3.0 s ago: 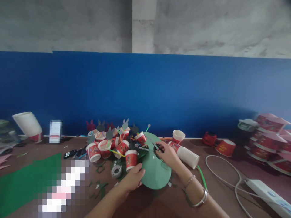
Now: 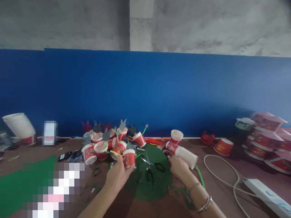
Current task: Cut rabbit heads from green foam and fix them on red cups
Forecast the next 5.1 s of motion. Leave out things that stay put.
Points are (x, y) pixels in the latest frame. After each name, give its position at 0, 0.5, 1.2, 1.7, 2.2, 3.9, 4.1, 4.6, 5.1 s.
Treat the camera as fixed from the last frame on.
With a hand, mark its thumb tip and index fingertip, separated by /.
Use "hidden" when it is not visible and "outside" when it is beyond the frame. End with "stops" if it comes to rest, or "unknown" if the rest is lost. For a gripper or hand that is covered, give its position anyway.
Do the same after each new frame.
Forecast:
red paper cup with rabbit head and straw arms: (129, 159) (129, 164) (123, 168) stops
white tape roll: (169, 155) (170, 149) (142, 156) (144, 168) (144, 160) (143, 150) stops
thin tape ring: (171, 152) (171, 149) (144, 154) (163, 153) (162, 155) (163, 152) stops
left hand: (131, 164)/(124, 161) (128, 169)/(123, 165) (135, 153)/(141, 150) (136, 165)/(142, 165) (136, 159)/(140, 159) (137, 153)/(140, 151) (137, 151)/(139, 146) (137, 153)/(141, 148) (139, 153)/(142, 152)
right hand: (175, 166)/(170, 166) (168, 152)/(169, 156) (151, 149)/(149, 154) (164, 165)/(165, 169) (163, 164)/(161, 165) unknown

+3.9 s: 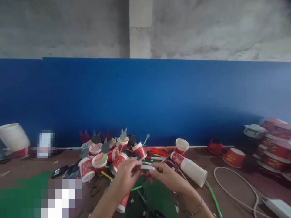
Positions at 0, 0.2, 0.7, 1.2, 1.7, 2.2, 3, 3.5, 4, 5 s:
white tape roll: (147, 168) (147, 169) (147, 170) (146, 168) (147, 167) (148, 166) (149, 169) (157, 185) (160, 192) (160, 192)
left hand: (140, 169)/(143, 166) (140, 167)/(141, 160) (140, 169)/(144, 163) (142, 170)/(146, 168) (142, 169)/(144, 170) (142, 165)/(144, 163) (143, 171)/(146, 174) (134, 157)/(133, 160) (137, 161)/(137, 161) (139, 164)/(138, 167)

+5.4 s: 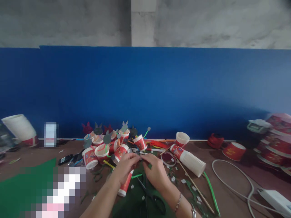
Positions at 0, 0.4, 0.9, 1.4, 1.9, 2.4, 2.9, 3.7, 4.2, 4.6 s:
small green foam cutout: (140, 157) (141, 155) (142, 155) (149, 153) (144, 155) (140, 155) (144, 158) (144, 158) (141, 161) (139, 159)
left hand: (142, 156)/(139, 161) (142, 157)/(139, 161) (142, 159)/(144, 162) (148, 168)/(151, 156) (147, 159)/(143, 162) (142, 152)/(142, 161) (143, 161)/(142, 162) (144, 162)/(144, 164) (141, 163)/(142, 164) (136, 165)/(138, 167)
right hand: (145, 162)/(137, 156) (144, 161)/(138, 157) (146, 160)/(142, 153) (152, 157)/(149, 151) (149, 164)/(144, 155) (148, 158)/(147, 163) (149, 157)/(147, 160) (147, 159)/(143, 161) (154, 158)/(153, 163) (160, 161)/(156, 160)

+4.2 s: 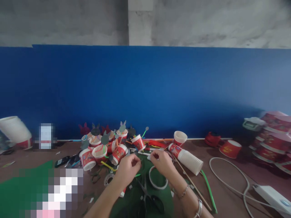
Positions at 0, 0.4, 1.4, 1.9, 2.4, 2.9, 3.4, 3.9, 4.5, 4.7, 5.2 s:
red paper cup with rabbit head and straw arms: (123, 192) (123, 192) (123, 192) (123, 192) (123, 192) (123, 192) (123, 192) (123, 192) (122, 186) (120, 179) (126, 173)
small white glue tube: hidden (153, 159) (143, 159) (142, 160) (142, 161) (148, 159) hidden hidden hidden hidden hidden
small green foam cutout: (140, 160) (137, 159) (134, 155) (133, 154) (134, 155) (131, 155) (135, 153) (136, 155) (146, 153) stops
left hand: (139, 163)/(140, 164) (134, 165)/(137, 167) (133, 161)/(134, 163) (132, 159)/(134, 163) (133, 158)/(133, 161) (131, 157)/(132, 158) (135, 156)/(132, 159) (135, 156)/(134, 158) (127, 174)/(132, 169) (125, 167)/(131, 163) (128, 162)/(133, 158)
right hand: (152, 158)/(151, 163) (158, 160)/(155, 159) (147, 161)/(144, 159) (145, 162)/(143, 160) (146, 163)/(142, 162) (150, 160)/(147, 158) (145, 162)/(140, 155) (143, 161)/(140, 154) (148, 153)/(149, 155) (147, 154)/(148, 152) (149, 151)/(150, 153)

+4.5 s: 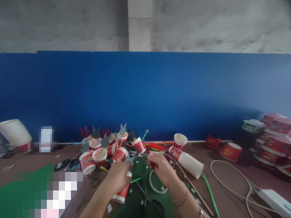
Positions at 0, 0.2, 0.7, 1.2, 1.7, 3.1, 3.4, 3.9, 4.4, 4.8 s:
red paper cup with rabbit head and straw arms: (122, 188) (121, 182) (128, 175) (130, 179) (132, 180) (137, 184) (138, 174) (139, 179) stops
small green foam cutout: (146, 156) (147, 155) (147, 155) (147, 154) (147, 154) (146, 154) (151, 150) (147, 152) (143, 152) (142, 152)
left hand: (127, 177)/(132, 173) (125, 170)/(131, 166) (129, 165)/(133, 161) (131, 167)/(135, 163) (136, 167)/(138, 165) (144, 173)/(141, 171) (140, 164)/(138, 163) (141, 167)/(139, 166) (142, 169)/(139, 168) (141, 169)/(139, 164)
right hand: (148, 156)/(150, 158) (148, 157)/(148, 155) (149, 154)/(150, 156) (149, 154)/(151, 156) (149, 157)/(151, 154) (147, 160)/(151, 151) (145, 157)/(147, 156) (146, 163)/(147, 167) (146, 165)/(149, 168) (145, 164)/(149, 169)

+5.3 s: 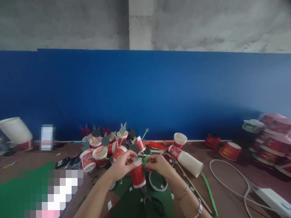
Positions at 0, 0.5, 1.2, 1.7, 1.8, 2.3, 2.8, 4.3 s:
red paper cup with rabbit head and straw arms: (137, 174) (134, 180) (135, 183) stops
white tape roll: (158, 180) (158, 179) (149, 158) (146, 159) (145, 159) (146, 157) (144, 157) (161, 174)
left hand: (138, 165)/(137, 158) (133, 166)/(134, 162) (144, 172)/(150, 156) (144, 161)/(144, 161) (143, 161)/(142, 156) (143, 162)/(146, 161) (142, 160)/(144, 163) (137, 155)/(136, 155)
right hand: (144, 167)/(145, 166) (156, 183)/(159, 184) (150, 162)/(148, 162) (148, 163)/(146, 165) (149, 163)/(147, 165) (148, 161)/(146, 164) (148, 162)/(145, 166) (126, 215)/(124, 215)

